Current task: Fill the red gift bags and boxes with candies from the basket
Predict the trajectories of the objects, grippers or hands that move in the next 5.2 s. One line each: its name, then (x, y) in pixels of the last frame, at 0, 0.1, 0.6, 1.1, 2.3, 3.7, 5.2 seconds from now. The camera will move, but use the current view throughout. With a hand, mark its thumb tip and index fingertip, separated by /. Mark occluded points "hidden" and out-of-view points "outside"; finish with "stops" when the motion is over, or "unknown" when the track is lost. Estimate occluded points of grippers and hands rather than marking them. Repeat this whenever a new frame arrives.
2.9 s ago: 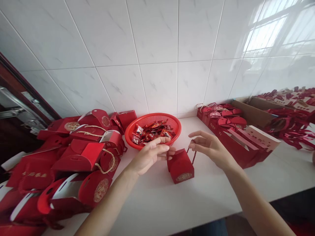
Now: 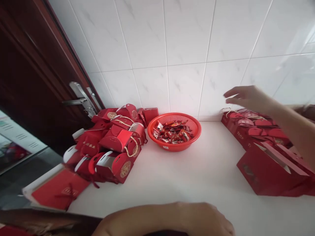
red gift box with beige rope handles: (117, 140) (117, 140) (117, 140) (149, 142) (178, 164) (181, 169) (177, 168)
left hand: outside (223, 232)/(229, 235) (115, 137)/(115, 131) (134, 136)/(135, 139) (162, 156)/(165, 158) (174, 173)/(177, 151) (160, 138)/(161, 135)
right hand: (226, 101)/(224, 99) (204, 115)/(200, 112) (175, 161)/(171, 160) (173, 139)/(169, 134) (185, 174)/(193, 177) (190, 172)/(189, 156) (187, 143)/(188, 143)

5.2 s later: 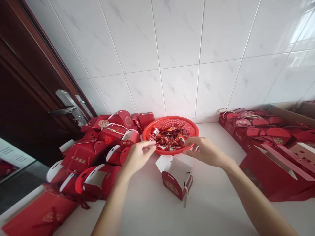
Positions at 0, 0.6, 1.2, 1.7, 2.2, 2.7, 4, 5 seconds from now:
handful of red wrapped candies: hidden hidden (170, 136) (171, 133) (179, 131) (182, 131) (182, 131) (173, 133)
left hand: (156, 146)/(157, 142) (164, 148)/(164, 146) (169, 136)/(166, 140) (171, 132)/(171, 136) (168, 143)/(170, 144) (171, 145)/(171, 141) (166, 132)/(169, 128) (172, 132)/(172, 128)
right hand: (184, 150)/(185, 150) (173, 135)/(173, 136) (173, 140)/(170, 135) (172, 134)/(172, 133) (177, 129)/(179, 129) (179, 129)/(182, 128) (180, 123)/(180, 126) (171, 135)/(174, 136)

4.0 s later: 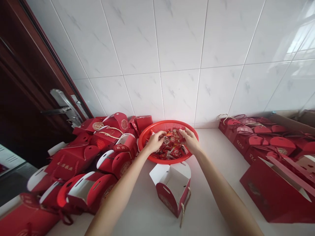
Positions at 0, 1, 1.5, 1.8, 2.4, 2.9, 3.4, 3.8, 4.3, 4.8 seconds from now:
handful of red wrapped candies: (181, 138) (172, 139) (175, 138) (176, 137) (176, 136) (176, 137) (174, 156) (178, 162) (172, 167) (172, 196)
left hand: (164, 138)/(168, 134) (170, 138)/(170, 133) (167, 151)/(172, 151) (166, 146)/(170, 148) (166, 143)/(170, 142) (172, 144)/(169, 150) (166, 158)/(163, 166) (171, 155)/(171, 160) (174, 176)/(171, 165) (162, 191)/(165, 175)
right hand: (178, 129)/(179, 132) (169, 142)/(172, 143) (175, 136)/(178, 137) (175, 136)/(178, 137) (176, 135)/(178, 136) (176, 134)/(179, 135) (175, 155)/(176, 155) (174, 161)/(171, 164) (176, 158)/(173, 159) (181, 175)/(179, 170)

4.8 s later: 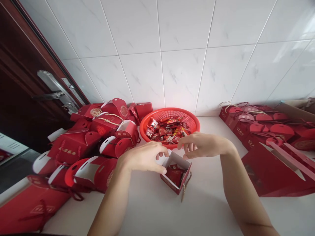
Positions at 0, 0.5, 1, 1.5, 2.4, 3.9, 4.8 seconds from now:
red gift box with beige rope handles: (176, 174) (173, 180) (175, 185) (174, 184) (175, 183) (181, 171) (191, 169)
left hand: (165, 172)/(167, 159) (159, 184)/(165, 159) (169, 181)/(175, 170) (165, 177)/(165, 169) (172, 178)/(172, 167) (185, 144)/(189, 132) (185, 158)/(180, 160)
right hand: (183, 159)/(181, 154) (188, 173)/(191, 175) (184, 175)/(184, 159) (182, 176)/(179, 173) (191, 189)/(187, 166) (182, 153)/(180, 144) (186, 146)/(186, 141)

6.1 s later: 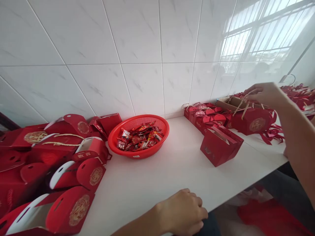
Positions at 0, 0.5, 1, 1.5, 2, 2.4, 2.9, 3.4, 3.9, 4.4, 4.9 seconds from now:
red gift box with beige rope handles: (252, 120) (230, 127) hidden hidden hidden hidden hidden hidden hidden (205, 121) (205, 121)
red gift box with red cord handles: (58, 214) (58, 214) (58, 214) (54, 225) (79, 212) (142, 179) stops
bunch of red and gold wrapped candies: hidden hidden hidden hidden hidden hidden hidden hidden (141, 134) (145, 132) (152, 131)
left hand: (203, 227)/(201, 218) (198, 219)/(199, 212) (176, 206)/(178, 196) (31, 206)/(34, 197) (62, 190)/(68, 184) (130, 157)/(136, 159) (132, 146)/(136, 147) (135, 149)/(140, 141) (144, 137)/(141, 139) (144, 137)/(144, 132) (132, 146)/(138, 143)
right hand: (242, 97)/(243, 96) (226, 115)/(225, 115) unknown

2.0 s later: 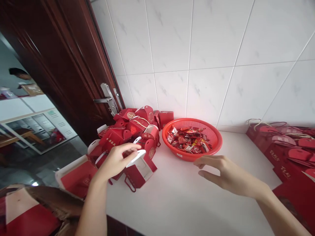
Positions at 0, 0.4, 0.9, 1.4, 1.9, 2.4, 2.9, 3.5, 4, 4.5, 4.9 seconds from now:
red gift box with red cord handles: (140, 170) (183, 176) stops
bunch of red and gold wrapped candies: hidden hidden hidden hidden (190, 135) (194, 134) (202, 136) stops
left hand: (139, 151)/(140, 149) (179, 152)/(183, 156) (181, 142)/(184, 145) (180, 146)/(185, 140) (192, 138)/(188, 139) (191, 138)/(193, 134) (178, 142)/(183, 141) (180, 144)/(189, 139) (185, 143)/(192, 141) (188, 145)/(189, 147) (192, 149)/(193, 146)
right hand: (200, 171)/(193, 166) (187, 173)/(179, 162) (191, 160)/(185, 152) (197, 148)/(194, 141) (193, 136)/(193, 132) (195, 133)/(197, 135) (202, 127)/(204, 130) stops

